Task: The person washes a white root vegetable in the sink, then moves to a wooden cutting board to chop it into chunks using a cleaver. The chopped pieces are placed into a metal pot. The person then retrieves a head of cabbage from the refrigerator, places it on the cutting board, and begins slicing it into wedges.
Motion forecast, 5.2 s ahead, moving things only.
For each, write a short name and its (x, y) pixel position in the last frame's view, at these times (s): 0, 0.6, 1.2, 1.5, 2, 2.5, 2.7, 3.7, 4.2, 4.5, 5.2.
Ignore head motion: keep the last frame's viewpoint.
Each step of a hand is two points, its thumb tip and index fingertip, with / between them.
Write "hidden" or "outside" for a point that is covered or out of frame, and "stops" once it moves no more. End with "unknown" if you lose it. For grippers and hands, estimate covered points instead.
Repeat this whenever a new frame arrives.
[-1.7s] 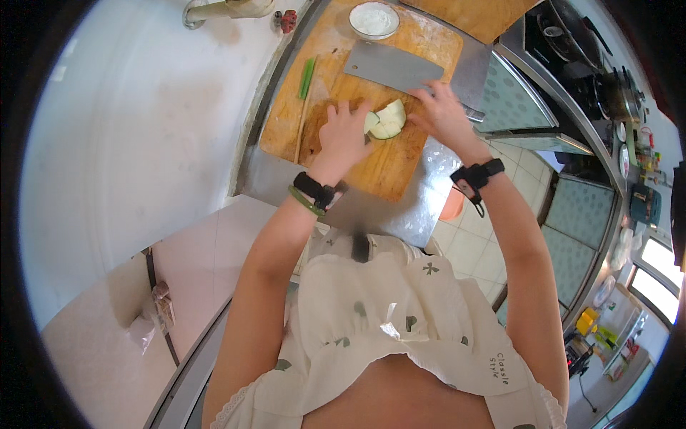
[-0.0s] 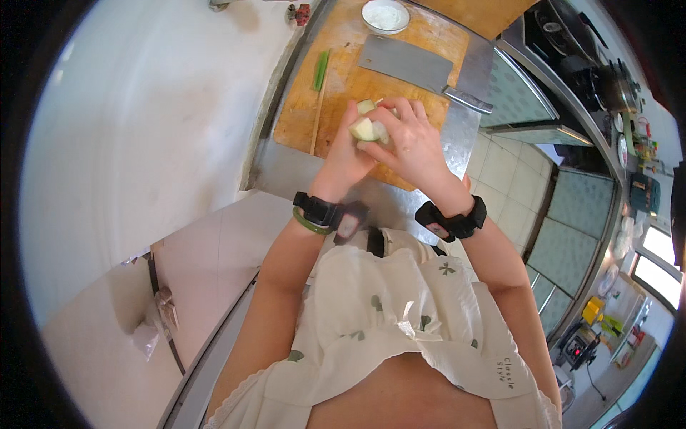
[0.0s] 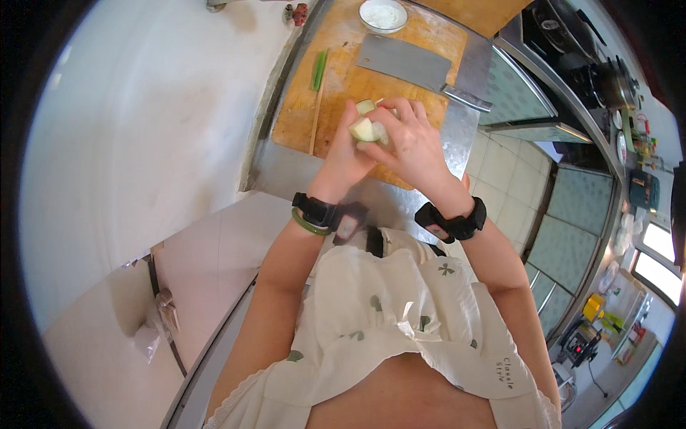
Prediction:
larger bunch of pale green vegetable chunks: (366, 121) (417, 174) (513, 257) (550, 280) (579, 287) (600, 281) (605, 280) (612, 278) (613, 285) (611, 303) (598, 312)
smaller bunch of pale green vegetable chunks: (382, 132) (447, 177) (562, 290) (566, 314) (568, 324) (584, 325) (599, 327) (597, 329) (596, 329) (591, 338) (587, 346)
glass pot lid with yellow knob: (595, 304) (595, 304) (595, 304) (595, 304) (595, 304) (595, 304) (595, 304) (590, 310) (594, 318) (589, 343) (585, 341)
left hand: (344, 100)/(383, 105) (411, 150)/(437, 150) (517, 246)/(520, 238) (559, 271)/(556, 265) (586, 280)/(580, 283) (604, 277)/(599, 279) (610, 276)/(605, 277) (614, 276)/(609, 280) (615, 285)/(610, 285) (608, 306)/(608, 305) (596, 308)/(599, 313)
right hand: (369, 146)/(372, 121) (433, 185)/(443, 160) (577, 292)/(571, 272) (573, 319)/(575, 300) (573, 327)/(574, 317) (588, 326)/(588, 322) (600, 326)/(601, 324) (594, 317)/(597, 316) (598, 324)/(598, 326) (594, 340)/(592, 343) (590, 342)/(589, 343)

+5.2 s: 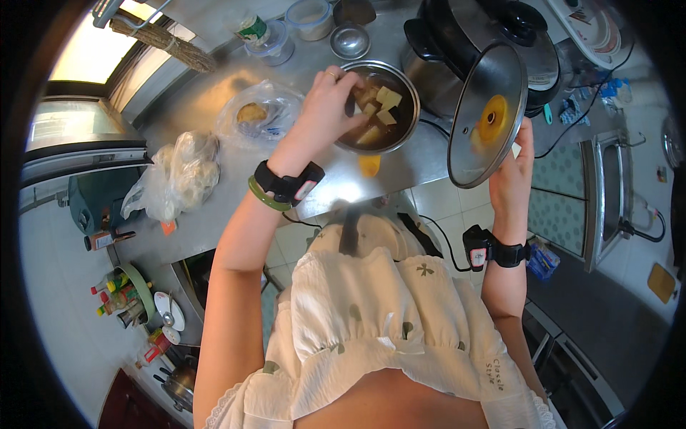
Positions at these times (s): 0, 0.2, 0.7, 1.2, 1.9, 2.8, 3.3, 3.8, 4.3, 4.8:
larger bunch of pale green vegetable chunks: (364, 99) (365, 104) (358, 100) (358, 102) (357, 113) stops
smaller bunch of pale green vegetable chunks: (513, 151) (507, 148) (503, 150) (497, 144) (486, 136) (433, 106) (408, 95) (389, 94) (380, 90) (380, 90)
glass pot lid with yellow knob: (488, 116) (482, 112) (476, 112) (468, 108) (454, 102) (360, 116) (355, 122) (269, 127) (242, 132) (242, 123)
left hand: (361, 117)/(362, 84) (359, 122)/(357, 93) (354, 111)/(361, 86) (374, 125)/(375, 102) (327, 94)/(341, 73) (358, 131)/(349, 107) (349, 130)/(344, 115) (248, 136)/(246, 130) (226, 148)/(229, 134) (225, 138)/(235, 124)
right hand: (495, 130)/(498, 113) (491, 127)/(493, 109) (489, 128)/(491, 111) (483, 123)/(485, 106) (470, 117)/(472, 98) (367, 122)/(362, 104) (386, 96)/(387, 80) (393, 75)/(385, 75) (438, 130)/(436, 117) (556, 153)/(557, 146)

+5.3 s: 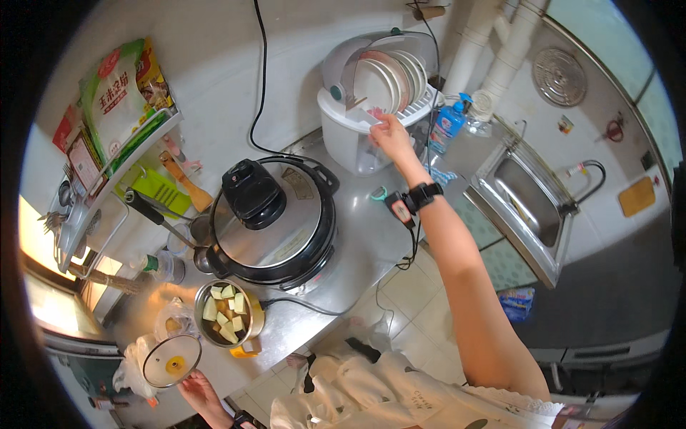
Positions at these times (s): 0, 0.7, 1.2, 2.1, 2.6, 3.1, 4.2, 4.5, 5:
glass pot lid with yellow knob: (173, 361) (189, 386) (185, 375) (170, 361) (183, 351) (182, 351) (181, 346) stops
pair of wooden chopsticks: (359, 103) (361, 100) (454, 116) (216, 344) (211, 311) (201, 332) (236, 317) (242, 313) (225, 321)
left hand: (177, 376)/(177, 367) (196, 402)/(196, 394) (193, 393)/(193, 383) (168, 374)/(169, 363) (178, 362)/(181, 353) (177, 363)/(179, 353) (176, 358)/(179, 348) stops
right hand: (371, 130)/(378, 119) (367, 95)/(368, 92) (520, 108)/(516, 104) (234, 379)/(243, 385) (233, 332)/(226, 326) (217, 359)/(210, 325) (230, 307)/(236, 311) (236, 301)/(241, 305) (220, 310)/(225, 313)

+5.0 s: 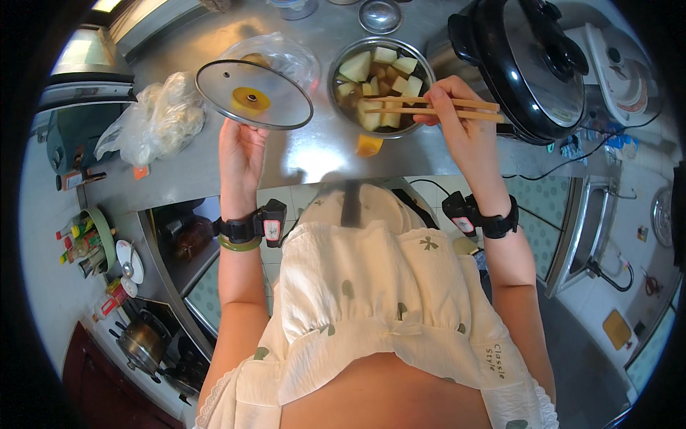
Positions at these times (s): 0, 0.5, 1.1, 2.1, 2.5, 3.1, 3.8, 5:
pair of wooden chopsticks: (432, 107) (456, 110) (431, 122) (452, 104) (456, 97) (463, 93) (441, 88) (451, 103)
right hand: (439, 90)/(432, 97) (457, 90)/(450, 98) (431, 106)/(427, 113) (451, 94)/(451, 99) (463, 89)/(461, 94) (462, 79)/(460, 84) (445, 73)/(438, 78) (453, 88)/(447, 95)

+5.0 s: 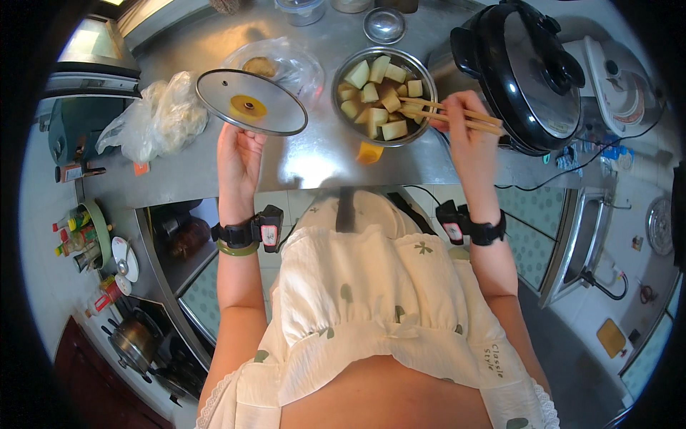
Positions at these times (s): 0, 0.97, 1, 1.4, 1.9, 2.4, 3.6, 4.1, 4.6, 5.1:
glass pot lid with yellow knob: (251, 102) (251, 102) (250, 103) (249, 101) (252, 100) (262, 94) (389, 94) stops
pair of wooden chopsticks: (450, 114) (453, 117) (451, 112) (412, 109) (472, 122) (458, 133) (516, 198) (423, 119) (249, 126) (221, 107)
left hand: (234, 118)/(241, 111) (236, 116)/(242, 111) (235, 117)/(242, 112) (233, 116)/(241, 110) (233, 114)/(243, 103) (242, 107)/(253, 96) (384, 91)/(395, 80) (371, 105)/(373, 91) (256, 120)/(270, 124) (226, 127)/(222, 125)
right hand: (453, 100)/(447, 106) (445, 99)/(438, 105) (443, 96)/(437, 101) (418, 106)/(418, 103) (466, 116)/(468, 114) (465, 126)/(461, 130) (530, 209)/(521, 199) (431, 163)/(432, 152) (298, 166)/(276, 154) (322, 179)/(307, 161)

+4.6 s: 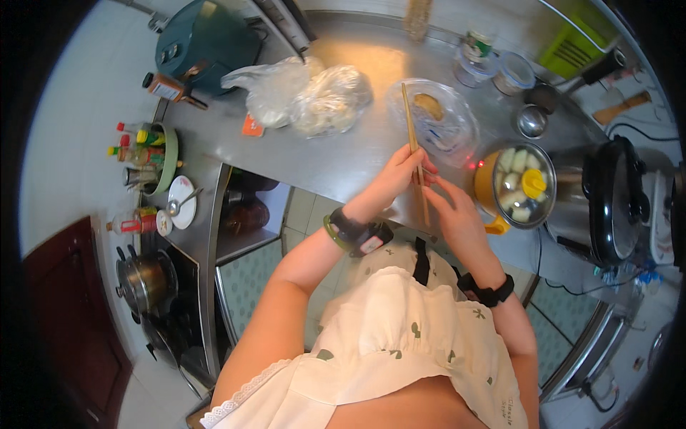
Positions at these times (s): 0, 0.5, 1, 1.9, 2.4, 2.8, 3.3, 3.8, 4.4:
pair of wooden chopsticks: (416, 156) (366, 118) (366, 117) (365, 115) (365, 115) (365, 115) (365, 115) hidden hidden
clear plastic bag with ginger: (436, 118) (436, 118) (436, 118) (423, 141) (412, 150) (456, 336) (496, 414) outside (515, 422)
left hand: (419, 152)/(427, 162) (364, 138)/(358, 134) (393, 115)/(380, 99) (410, 151)/(408, 99) (409, 155)/(411, 139) (464, 373)/(479, 356) (496, 415)/(508, 412) (512, 419)/(510, 417) (518, 423)/(520, 419)
right hand: (443, 212)/(432, 192) (453, 230)/(450, 210) (463, 233)/(463, 213) (441, 170)/(447, 157) (434, 228)/(462, 176) (464, 304)/(498, 282) (487, 428)/outside outside outside

